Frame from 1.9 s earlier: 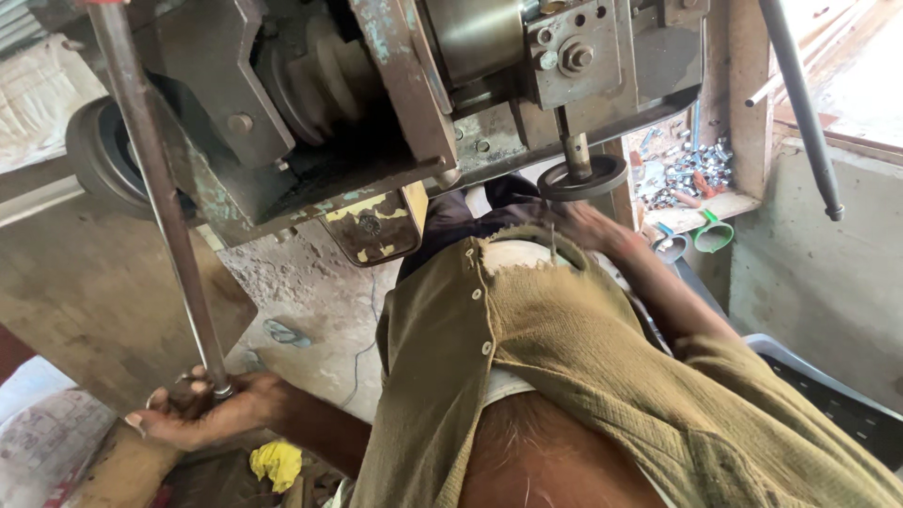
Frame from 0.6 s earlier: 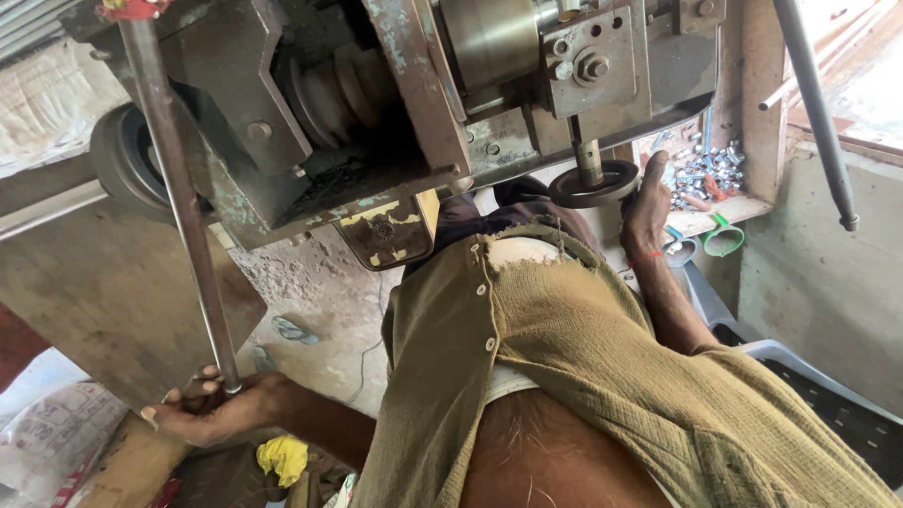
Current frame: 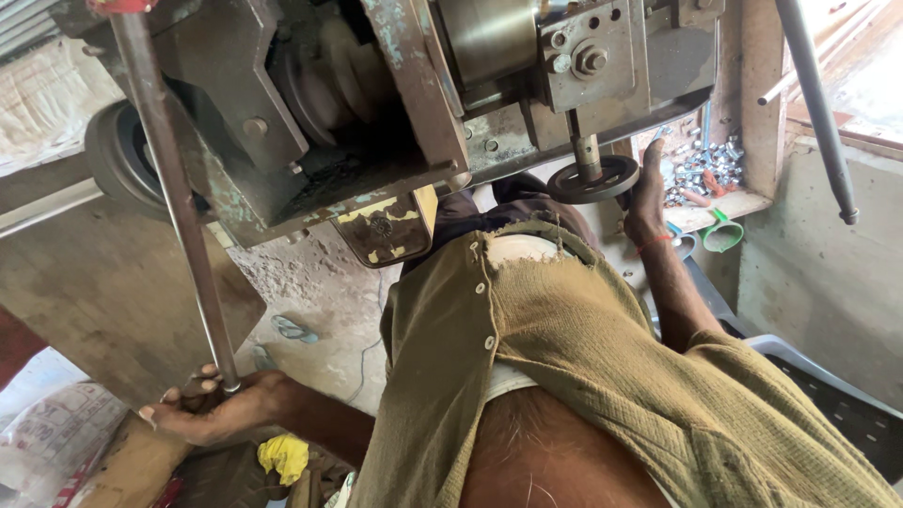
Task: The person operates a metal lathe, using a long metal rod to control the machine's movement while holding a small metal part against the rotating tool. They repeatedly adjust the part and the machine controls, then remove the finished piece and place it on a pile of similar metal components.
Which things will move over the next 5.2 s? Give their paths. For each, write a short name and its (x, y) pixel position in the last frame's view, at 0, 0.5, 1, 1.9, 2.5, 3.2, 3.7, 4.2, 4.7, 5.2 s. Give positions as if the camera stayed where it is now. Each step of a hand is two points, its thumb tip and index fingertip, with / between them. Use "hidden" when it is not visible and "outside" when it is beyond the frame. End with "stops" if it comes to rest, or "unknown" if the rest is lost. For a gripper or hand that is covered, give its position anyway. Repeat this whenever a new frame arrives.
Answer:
left hand: (147, 420)/(168, 390) (159, 418)/(160, 391) (182, 423)/(160, 409) (144, 415)/(165, 389) (145, 415)/(161, 392) (157, 414)/(166, 388) (213, 371)/(166, 405) (141, 420)/(162, 398) (147, 414)/(157, 391) (152, 413)/(148, 391)
right hand: (663, 144)/(624, 150) (603, 179)/(595, 176) (590, 187)/(586, 187) (659, 157)/(611, 169) (664, 150)/(612, 170) (620, 208)/(604, 225) (568, 191)/(571, 194) (562, 192)/(553, 196) (666, 155)/(615, 175) (672, 149)/(621, 177)

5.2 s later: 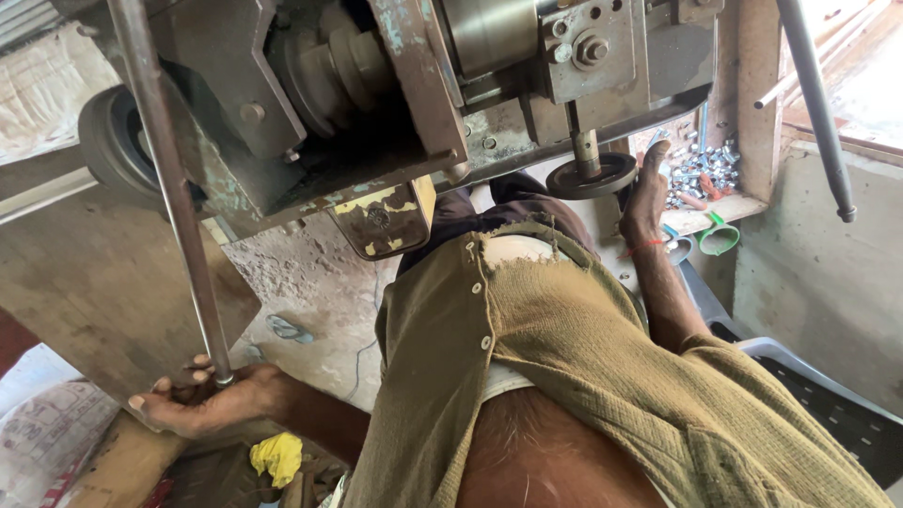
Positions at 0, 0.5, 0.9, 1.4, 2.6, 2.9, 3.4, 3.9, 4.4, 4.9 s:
long steel lever: (171, 183) (170, 189) (207, 202) (216, 209) (176, 206) (175, 197) (177, 197) (182, 200) (177, 209) (183, 208)
left hand: (143, 409)/(139, 387) (148, 414)/(148, 389) (146, 401)/(167, 385) (166, 408)/(190, 385) (185, 382)/(142, 413) (151, 423)/(128, 400) (141, 415)/(150, 390) (210, 392)/(163, 419) (152, 430)/(156, 401) (188, 398)/(149, 411)
right hand: (669, 145)/(618, 174) (614, 174)/(597, 194) (626, 196)/(614, 189) (569, 175)/(564, 173) (659, 154)/(618, 189) (663, 151)/(613, 166) (567, 187)/(565, 189) (581, 188)/(579, 190) (612, 199)/(605, 197) (657, 166)/(614, 175)

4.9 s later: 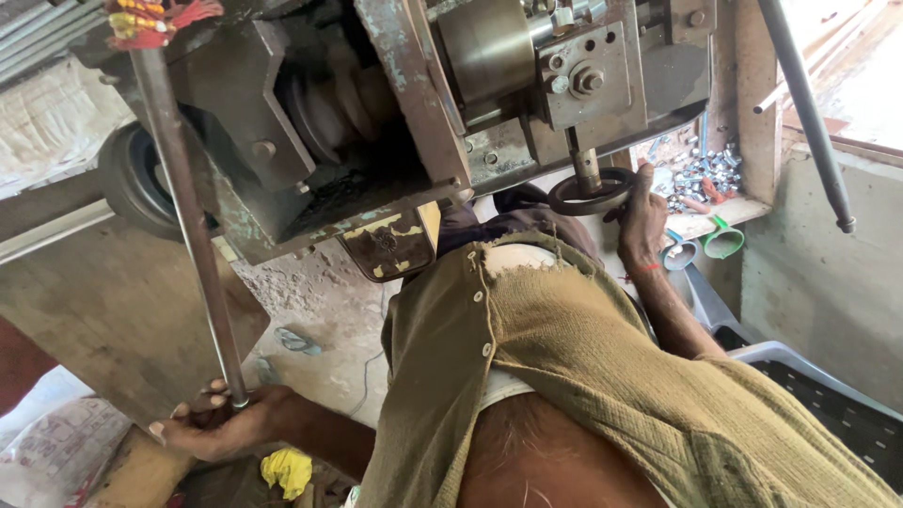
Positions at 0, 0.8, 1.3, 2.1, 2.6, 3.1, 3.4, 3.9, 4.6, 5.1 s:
long steel lever: (190, 222) (188, 215) (189, 225) (221, 214) (220, 209) (218, 220) (216, 226) (225, 230) (194, 210) (187, 218)
black lathe handwheel: (591, 192) (591, 193) (585, 176) (586, 162) (592, 166) (587, 168) (592, 168) (595, 169) (589, 186) (590, 189)
left hand: (195, 410)/(156, 423) (153, 432)/(165, 408) (210, 404)/(168, 430) (170, 410)/(195, 387) (153, 420)/(182, 402) (152, 419)/(181, 408) (147, 419)/(180, 404) (198, 399)/(178, 419) (221, 387)/(176, 434) (154, 435)/(168, 407)
right hand: (654, 172)/(612, 182) (666, 160)/(615, 177) (555, 208)/(556, 211) (562, 171)/(560, 157) (571, 175)/(574, 161) (655, 143)/(637, 140) (657, 136)/(624, 137) (631, 162)/(609, 165) (570, 197)/(577, 196) (599, 207)/(590, 203)

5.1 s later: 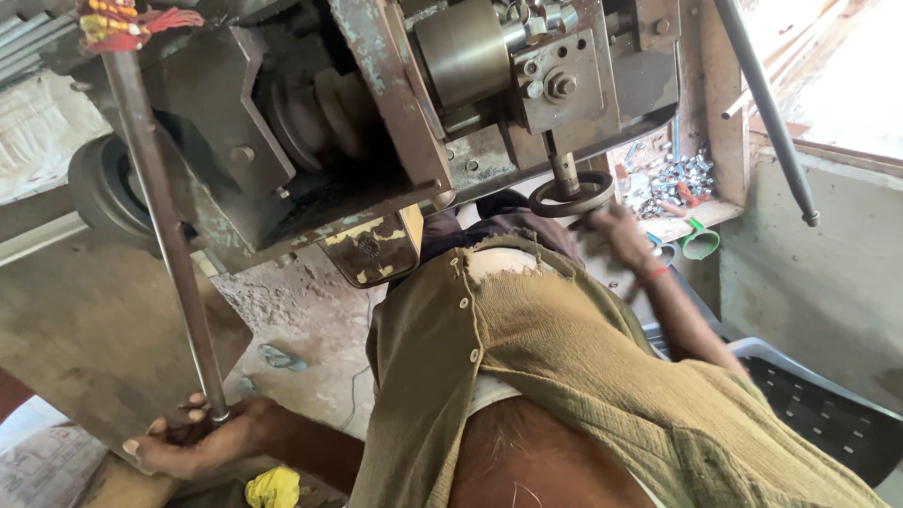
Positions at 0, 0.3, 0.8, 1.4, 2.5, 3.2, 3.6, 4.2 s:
left hand: (131, 451)/(147, 422) (156, 439)/(125, 445) (145, 451)/(139, 422) (137, 451)/(151, 419) (133, 450)/(149, 424) (145, 454)/(136, 427) (157, 446)/(130, 430) (144, 448)/(130, 435)
right hand: (580, 211)/(572, 207) (550, 216)/(545, 218) (638, 162)/(598, 202) (603, 188)/(577, 203) (551, 222)/(544, 218) (636, 166)/(587, 186) (643, 163)/(605, 173) (562, 196)/(556, 199)

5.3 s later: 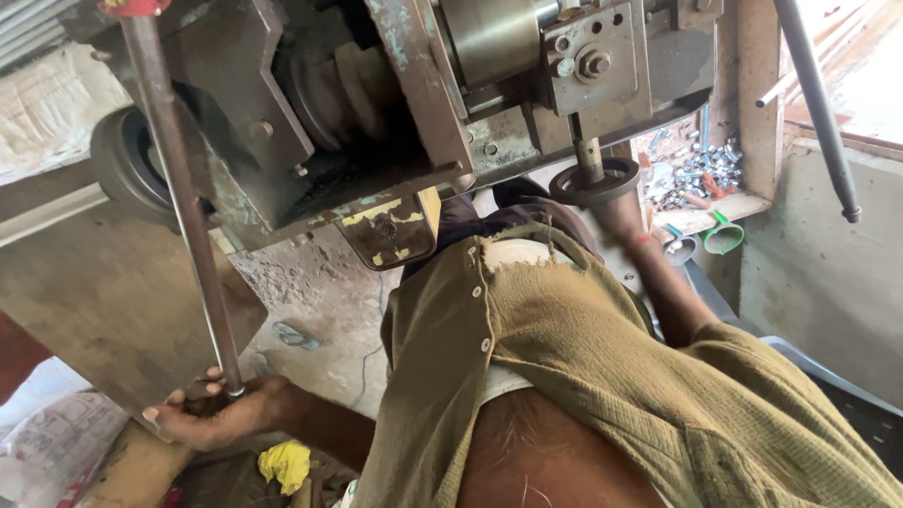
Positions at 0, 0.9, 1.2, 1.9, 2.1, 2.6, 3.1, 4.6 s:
left hand: (155, 423)/(167, 401) (154, 415)/(175, 392) (172, 412)/(166, 395) (158, 410)/(153, 409) (217, 373)/(171, 412) (158, 419)/(163, 397) (155, 419)/(163, 394) (164, 422)/(182, 398)
right hand: (581, 189)/(583, 184) (671, 147)/(622, 165) (664, 144)/(616, 169) (560, 205)/(554, 209) (596, 188)/(585, 183) (606, 172)/(607, 178) (669, 150)/(622, 161) (569, 193)/(582, 191)

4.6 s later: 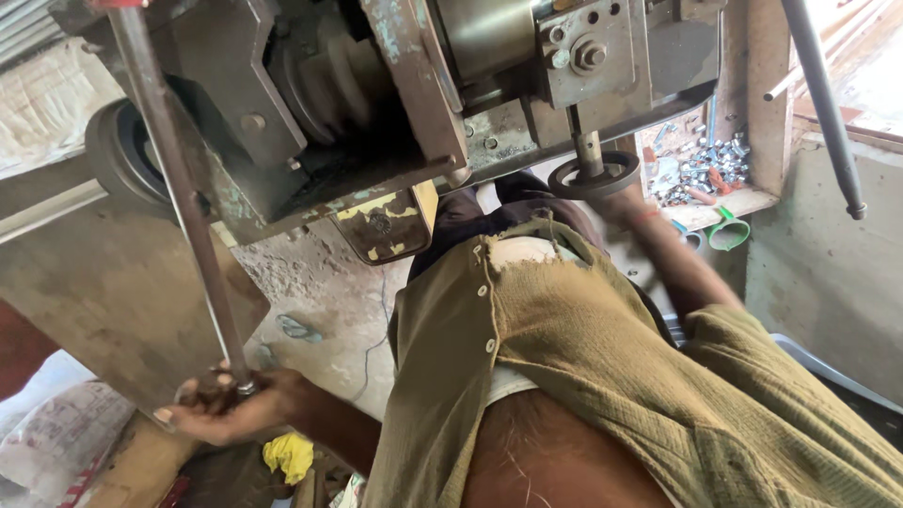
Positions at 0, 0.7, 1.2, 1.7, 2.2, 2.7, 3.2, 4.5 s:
left hand: (163, 420)/(182, 395) (153, 417)/(164, 394) (151, 416)/(177, 392) (156, 418)/(169, 393) (149, 420)/(168, 399) (219, 373)/(170, 414) (191, 389)/(150, 409) (159, 413)/(158, 391)
right hand: (569, 189)/(582, 187) (566, 199)/(561, 202) (674, 146)/(619, 168) (642, 167)/(616, 185) (617, 213)/(602, 220) (556, 192)/(565, 202) (566, 201)/(562, 200) (564, 179)/(562, 180)

